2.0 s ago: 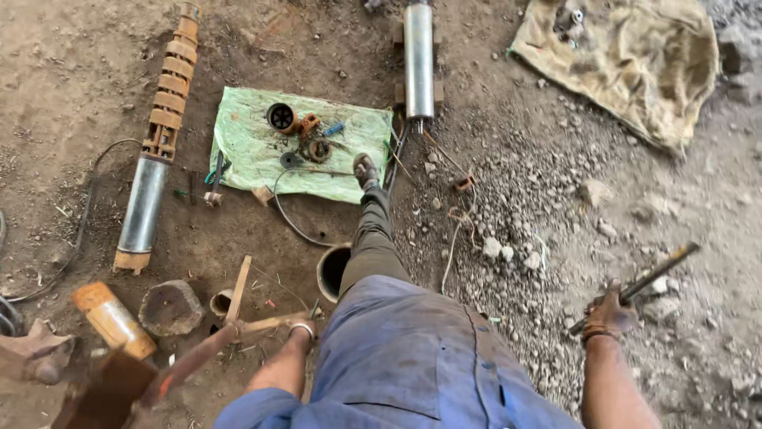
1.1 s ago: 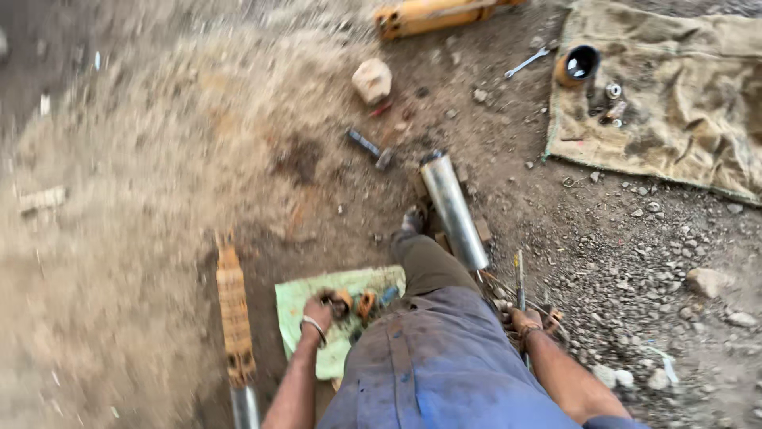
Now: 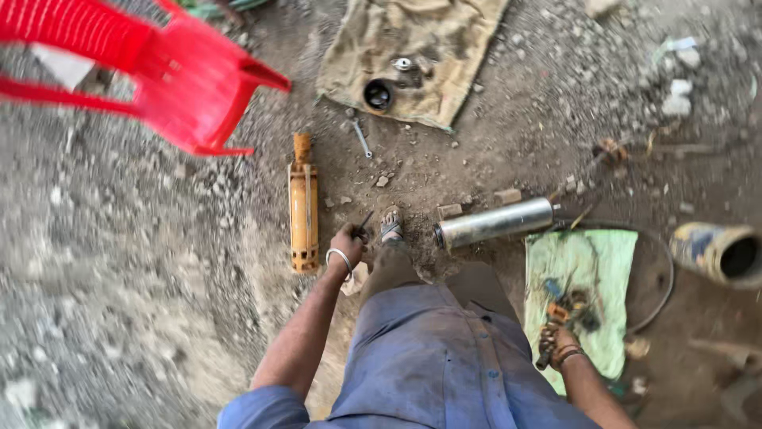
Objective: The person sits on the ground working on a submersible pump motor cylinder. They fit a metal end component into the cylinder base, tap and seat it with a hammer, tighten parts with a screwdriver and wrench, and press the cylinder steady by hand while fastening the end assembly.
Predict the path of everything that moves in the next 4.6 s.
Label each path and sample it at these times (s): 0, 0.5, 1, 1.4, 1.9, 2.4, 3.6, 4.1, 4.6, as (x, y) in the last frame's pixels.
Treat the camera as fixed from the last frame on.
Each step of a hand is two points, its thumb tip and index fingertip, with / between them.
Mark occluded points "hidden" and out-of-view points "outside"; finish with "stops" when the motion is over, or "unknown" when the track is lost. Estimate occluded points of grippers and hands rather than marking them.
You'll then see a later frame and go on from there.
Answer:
metal pipe with yellow end: (554, 340) (457, 362) (450, 316) (480, 306) (474, 297) stops
black hex key: (364, 223) (408, 265) (440, 295) (451, 288) (464, 279) (476, 271) (456, 259) (448, 254) (447, 254)
left hand: (361, 232)/(366, 225) (431, 270)/(432, 270) (435, 295)/(438, 295) (437, 269)/(439, 276) (478, 264)/(485, 259) (474, 273)/(481, 270) (522, 241)/(520, 244) (446, 247)/(446, 253) (455, 248)/(455, 255)
right hand: (540, 308)/(536, 317) (469, 348)/(463, 353) (460, 315)/(455, 316) (487, 308)/(486, 313) (498, 307)/(493, 311) (485, 264)/(481, 267) (456, 253)/(459, 257) stops

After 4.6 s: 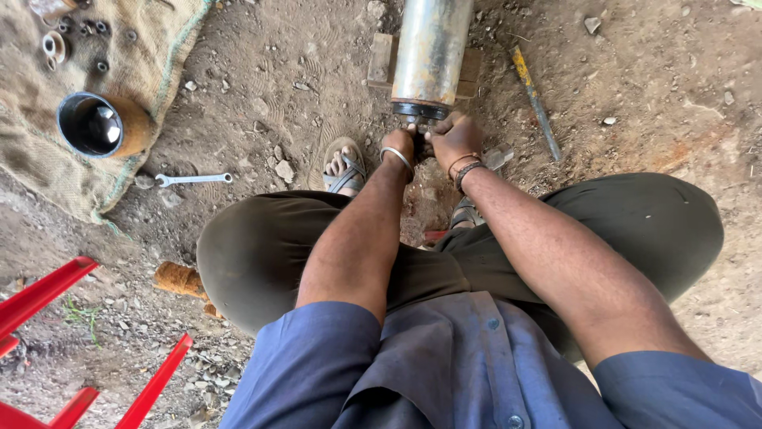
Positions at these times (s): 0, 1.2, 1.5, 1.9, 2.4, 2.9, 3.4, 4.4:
black hex key: (421, 135) (427, 133) (426, 137) (429, 137) (441, 135) (436, 131) (435, 137) (438, 147)
left hand: (420, 110)/(433, 116) (419, 112)/(424, 114) (417, 112)/(424, 115) (417, 116)/(423, 121) (417, 115)/(414, 117) (389, 86)/(385, 97) (461, 54)/(393, 16) (461, 66)/(395, 31)
right hand: (420, 125)/(433, 120) (419, 130)/(421, 126) (434, 137)/(435, 130) (436, 138)/(431, 128) (473, 86)/(469, 114) (499, 71)/(478, 103) (505, 86)/(484, 107) (490, 104)/(491, 119)

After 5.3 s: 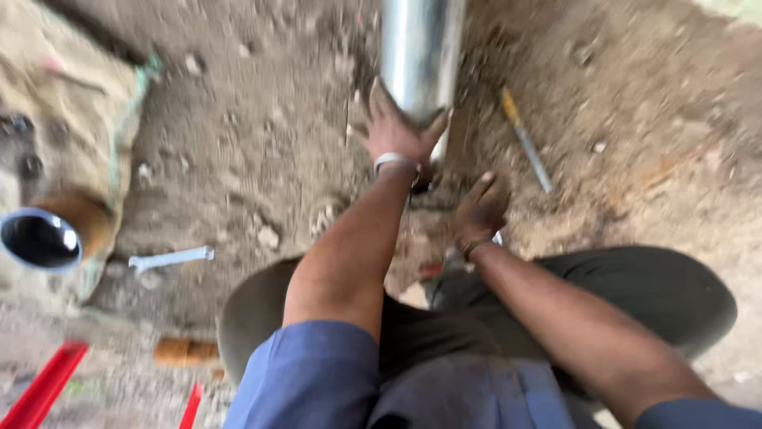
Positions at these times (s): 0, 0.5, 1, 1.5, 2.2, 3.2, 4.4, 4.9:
metal pipe with yellow end: (526, 139) (526, 139) (526, 139) (558, 111) (555, 181) (498, 201) (507, 209) (483, 213)
black hex key: (431, 207) (428, 210) (428, 210) (428, 210) (428, 210) (428, 210) (481, 207) (434, 202)
hammer with metal handle: (495, 238) (495, 238) (498, 239) (527, 226) stops
left hand: (451, 118)/(373, 78) (446, 115)/(370, 78) (445, 117)/(369, 78) (445, 112)/(370, 76) (446, 112)/(369, 77) (447, 110)/(369, 73) (437, 97)/(436, 72) (424, 77)/(436, 58)
right hand: (483, 156)/(485, 157) (489, 157)/(495, 156) (472, 206)/(467, 200) (534, 131)/(556, 84) (538, 190)/(524, 183) (477, 213)/(466, 195) (573, 221)/(585, 195) (502, 188)/(508, 191)

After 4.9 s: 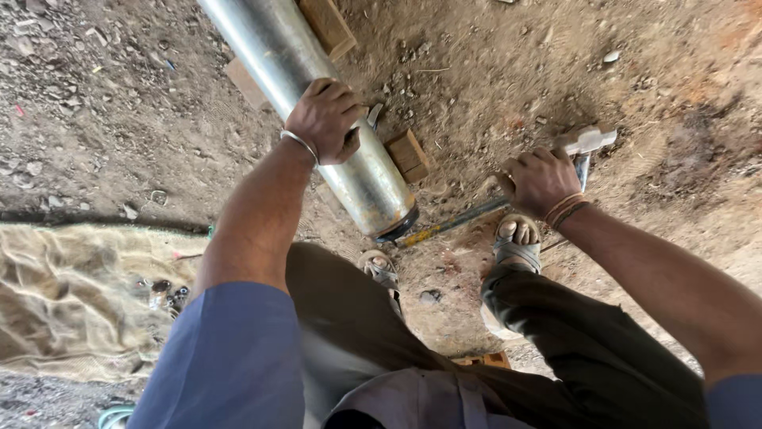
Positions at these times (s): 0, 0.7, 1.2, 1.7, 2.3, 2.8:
black hex key: (396, 243) (400, 246) (405, 247) (405, 247) (418, 250) (411, 244)
right hand: (493, 174)/(510, 170) (499, 168)/(509, 158) (474, 159)/(472, 127) (466, 194)/(461, 153) (484, 168)/(480, 125) (470, 189)/(474, 191)

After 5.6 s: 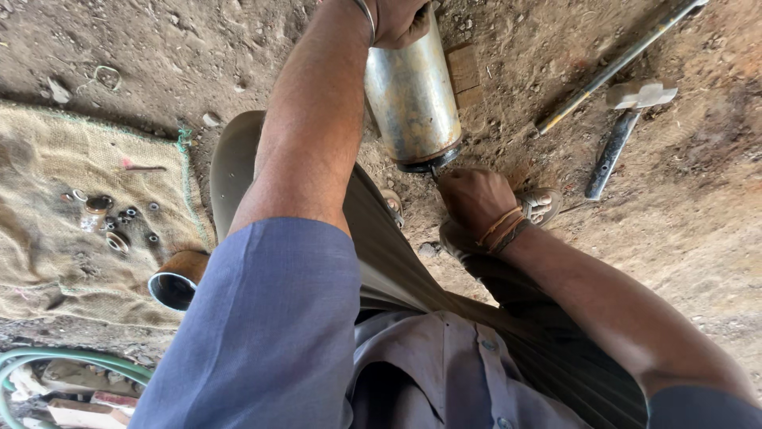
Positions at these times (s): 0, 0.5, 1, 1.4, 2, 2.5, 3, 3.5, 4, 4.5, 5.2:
metal pipe with yellow end: (621, 63) (621, 63) (621, 63) (621, 63) (621, 63) (621, 63) (622, 61) (648, 180) (619, 225) (589, 205) (555, 190)
black hex key: (436, 178) (438, 179) (444, 179) (454, 178) (454, 177) (454, 177) (454, 177) (454, 177) (454, 177) (454, 177) (442, 176)
right hand: (452, 187)/(454, 190) (441, 184)/(444, 178) (469, 142)/(466, 152) (483, 129)/(474, 150) (495, 139)/(491, 135) (499, 131)/(493, 134) (568, 79)/(593, 85) (664, 192)/(660, 187) (666, 262)/(665, 227) (628, 228)/(605, 192) (585, 181)/(597, 195)

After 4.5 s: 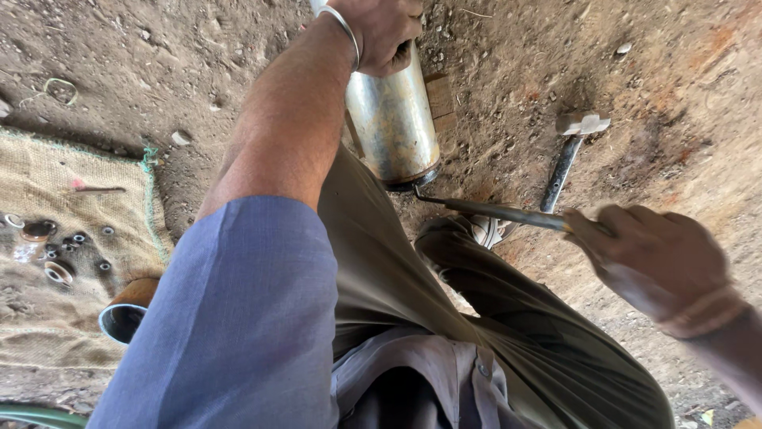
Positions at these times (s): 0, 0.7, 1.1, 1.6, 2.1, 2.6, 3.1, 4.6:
metal pipe with yellow end: (554, 222) (518, 208) (506, 212) (507, 213) (514, 184) (514, 168) (510, 161) (525, 177)
black hex key: (432, 199) (420, 197) (415, 196) (415, 196) (422, 191) (430, 189) (425, 190) (437, 194)
left hand: (403, 51)/(397, 33) (381, 79)/(406, 32) (380, 75)/(400, 42) (379, 72)/(395, 38) (375, 65)/(395, 25) (372, 59)/(393, 28) (369, 58)/(385, 29) (386, 30)/(392, 7)
right hand: (586, 241)/(565, 210) (544, 199)/(554, 212) (523, 207)/(541, 222) (512, 209)/(530, 203) (511, 160)/(539, 114) (522, 130)/(536, 93) (514, 120)/(519, 83) (599, 145)/(568, 167)

